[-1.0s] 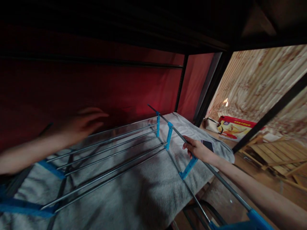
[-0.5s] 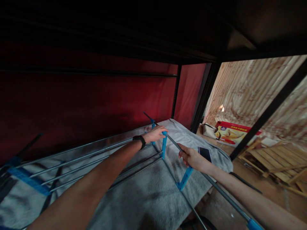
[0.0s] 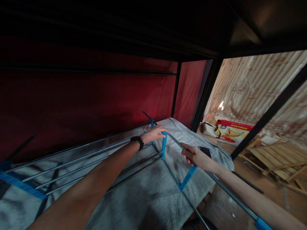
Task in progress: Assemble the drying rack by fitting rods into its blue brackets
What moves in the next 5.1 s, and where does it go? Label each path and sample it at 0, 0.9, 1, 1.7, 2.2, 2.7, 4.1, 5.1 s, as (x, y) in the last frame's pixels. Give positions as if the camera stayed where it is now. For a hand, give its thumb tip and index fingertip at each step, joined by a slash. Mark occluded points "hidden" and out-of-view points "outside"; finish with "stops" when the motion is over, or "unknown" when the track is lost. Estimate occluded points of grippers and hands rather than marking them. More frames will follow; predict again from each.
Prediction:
metal drying rack with blue brackets: (132, 170) (133, 168) (133, 167) (133, 167) (133, 167) (134, 168) (119, 183) (101, 195)
left hand: (165, 137)/(168, 134) (165, 136)/(169, 135) (165, 135)/(169, 135) (166, 136)/(169, 133) (165, 136)/(166, 135) (165, 136)/(166, 135) (150, 145)/(159, 136) unknown
right hand: (180, 152)/(175, 147) (178, 152)/(174, 146) (178, 153)/(174, 146) (177, 151)/(173, 146) (177, 151)/(174, 147) (177, 152)/(175, 145) (182, 155)/(182, 156) (77, 227)/(65, 224)

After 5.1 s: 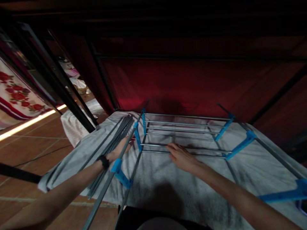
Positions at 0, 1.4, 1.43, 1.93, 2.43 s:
right hand: (172, 156)/(165, 150) (159, 155)/(157, 152) stops

